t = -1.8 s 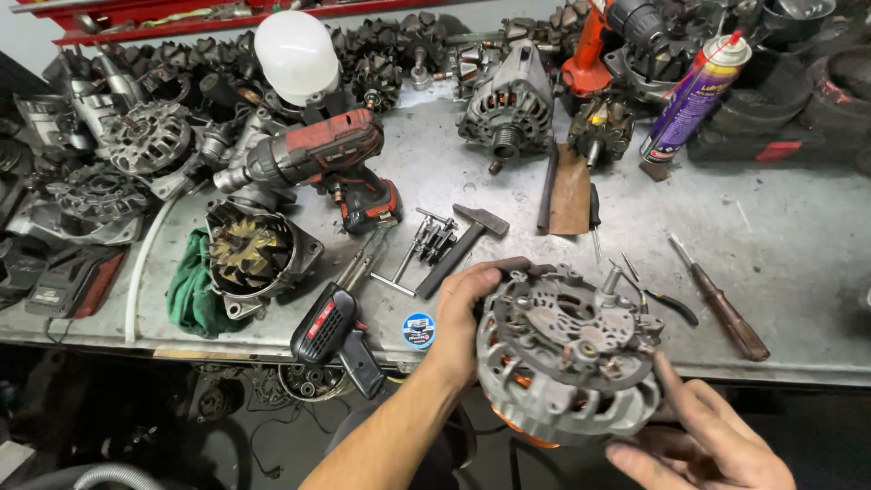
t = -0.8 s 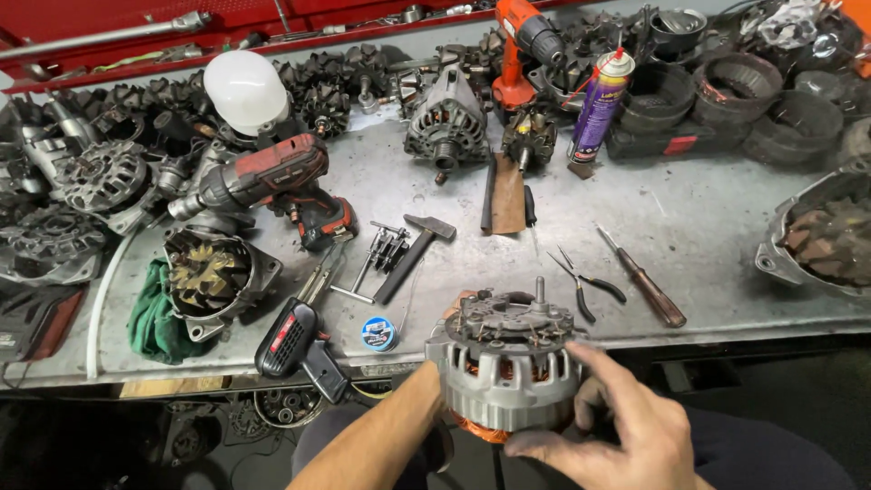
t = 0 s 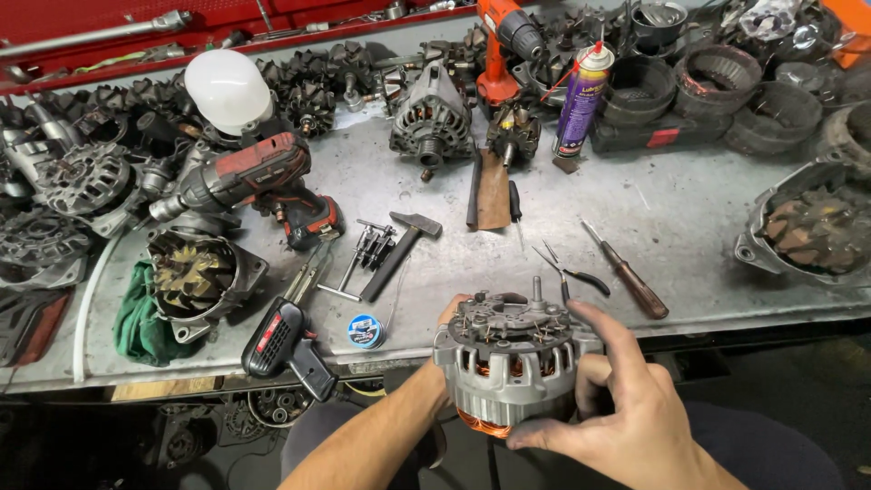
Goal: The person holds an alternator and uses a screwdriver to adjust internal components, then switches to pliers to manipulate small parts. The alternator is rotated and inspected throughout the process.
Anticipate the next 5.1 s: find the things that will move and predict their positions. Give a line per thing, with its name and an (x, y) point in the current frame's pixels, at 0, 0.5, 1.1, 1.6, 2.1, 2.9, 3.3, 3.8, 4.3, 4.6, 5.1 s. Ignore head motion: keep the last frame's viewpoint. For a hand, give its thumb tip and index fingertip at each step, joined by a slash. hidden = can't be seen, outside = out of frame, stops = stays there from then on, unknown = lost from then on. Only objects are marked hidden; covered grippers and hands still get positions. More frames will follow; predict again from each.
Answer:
alternator housing with copper windings: (509, 362) (489, 384) (474, 325) (507, 289) (502, 276) (500, 274) (499, 281) (500, 287) (490, 296) (490, 295) (475, 319)
left hand: (410, 328)/(438, 325) (401, 334)/(431, 336) (424, 270)/(463, 289) (433, 286)/(467, 288) (427, 286)/(454, 269) (436, 294)/(448, 274) (425, 301)/(452, 279) (414, 302)/(446, 279) (428, 294)/(457, 283) (429, 302)/(446, 280) (404, 298)/(422, 277)
right hand: (518, 443)/(579, 301) (516, 478)/(538, 404) (578, 311)/(510, 342) (582, 270)/(534, 271) (582, 273)/(535, 262) (585, 273)/(534, 256) (583, 277)/(534, 261) (584, 281)/(531, 264) (567, 284)/(517, 283) (560, 294)/(516, 275) (571, 286)/(513, 278)

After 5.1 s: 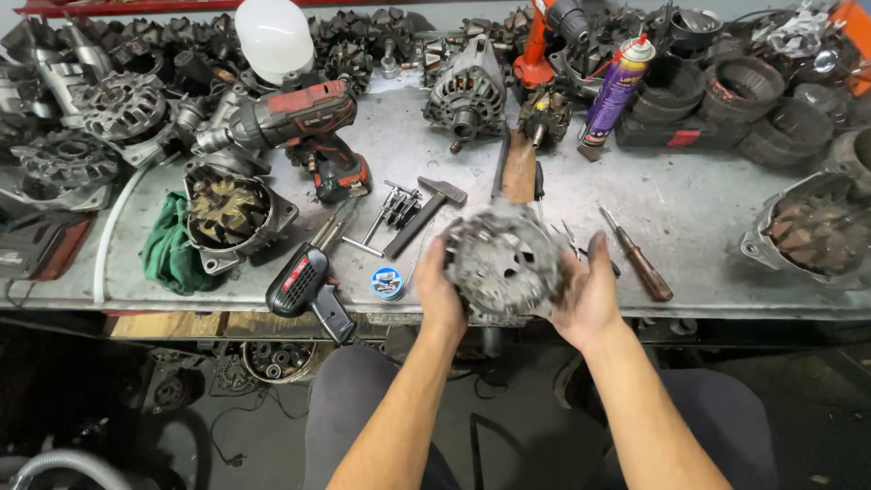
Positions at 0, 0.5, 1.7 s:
alternator housing with copper windings: (502, 264) (515, 287) (507, 268)
left hand: (444, 235)/(455, 225) (432, 249)/(472, 233) (524, 326)/(463, 245)
right hand: (594, 238)/(537, 235) (567, 279)/(557, 241) (507, 235)/(516, 216)

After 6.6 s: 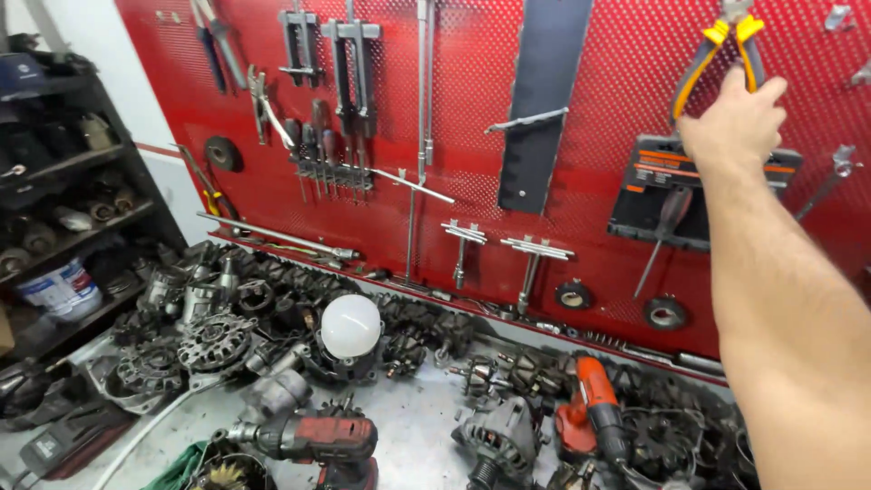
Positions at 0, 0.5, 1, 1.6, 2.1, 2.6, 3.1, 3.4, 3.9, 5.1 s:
orange-handled cutting pliers: (728, 49) (766, 330) outside outside outside outside outside outside outside outside
right hand: (684, 123)/(737, 76) (730, 62)/(778, 54) outside outside outside outside outside outside outside outside

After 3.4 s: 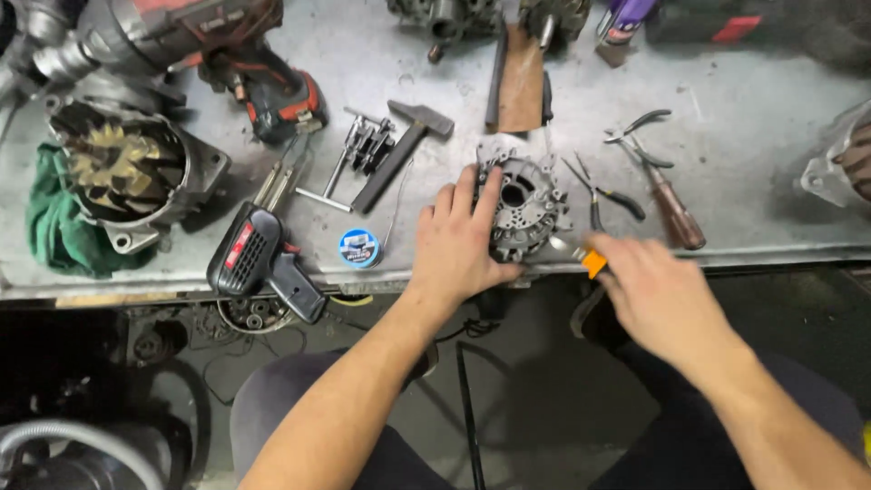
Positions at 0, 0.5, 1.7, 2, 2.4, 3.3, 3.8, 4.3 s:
orange-handled cutting pliers: (596, 263) (592, 253) (606, 251) (624, 250) (604, 263) (597, 262) stops
left hand: (511, 274)/(496, 171) (519, 276)/(499, 176) (525, 278)/(504, 178) (530, 277)/(505, 178) (534, 278)/(497, 181) (516, 280)/(497, 193) stops
right hand: (607, 284)/(595, 236) (615, 268)/(593, 223) (616, 272)/(613, 224) (628, 275)/(631, 222) (618, 283)/(610, 241) (621, 281)/(613, 237) (618, 283)/(600, 238) (617, 290)/(603, 243)

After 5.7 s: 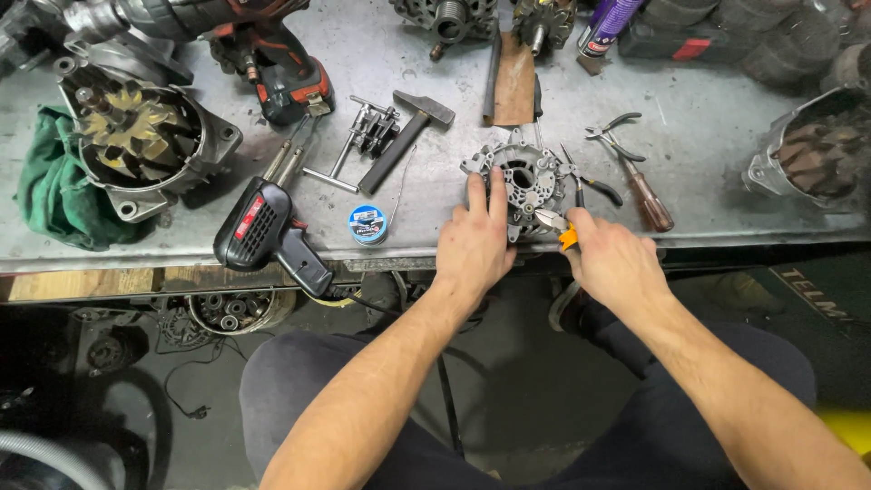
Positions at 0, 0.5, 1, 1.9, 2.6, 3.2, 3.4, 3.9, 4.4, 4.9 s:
alternator housing with copper windings: (521, 189) (525, 187) (529, 186) (522, 183) (528, 186) (525, 196) (526, 195) (532, 183) stops
orange-handled cutting pliers: (570, 238) (611, 226) (587, 229) (591, 232) (584, 232) (594, 238) (591, 237) (591, 241) (582, 231) (578, 231)
left hand: (507, 253)/(492, 170) (503, 248)/(507, 150) (521, 237)/(503, 169) (537, 237)/(502, 178) (540, 238)/(504, 181) (505, 253)/(505, 161) (506, 252)/(505, 169) (526, 247)/(507, 177) (534, 246)/(507, 180) (533, 244)/(505, 180)
right hand: (574, 254)/(576, 220) (605, 249)/(613, 208) (602, 238)/(603, 209) (608, 237)/(616, 213) (605, 257)/(605, 237) (613, 260)/(616, 240) (612, 250)/(611, 234) (614, 252)/(610, 239) (599, 241)/(603, 232) (597, 248)/(601, 236)

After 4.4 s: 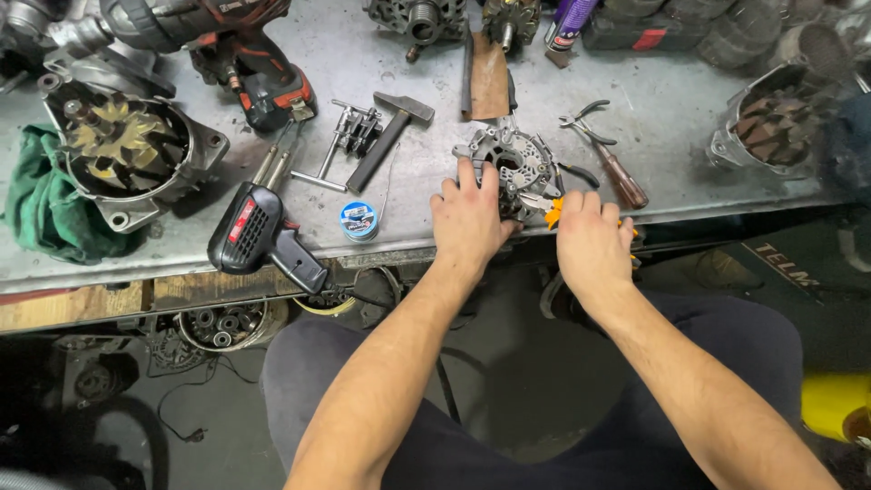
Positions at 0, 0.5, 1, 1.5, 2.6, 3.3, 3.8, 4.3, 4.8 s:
orange-handled cutting pliers: (558, 212) (554, 214) (591, 211) (575, 224) (579, 212) (575, 212) (574, 218) (568, 218) (564, 220)
left hand: (514, 231)/(483, 169) (513, 229)/(482, 169) (496, 223)/(490, 142) (536, 226)/(486, 171) (529, 227)/(486, 174) stops
right hand: (574, 221)/(577, 212) (573, 229)/(576, 218) (582, 229)/(599, 219) (582, 251)/(594, 226) (598, 219)/(600, 209) (597, 215)/(599, 211) (591, 224)/(596, 209) (585, 233)/(587, 224) (576, 242)/(584, 228)

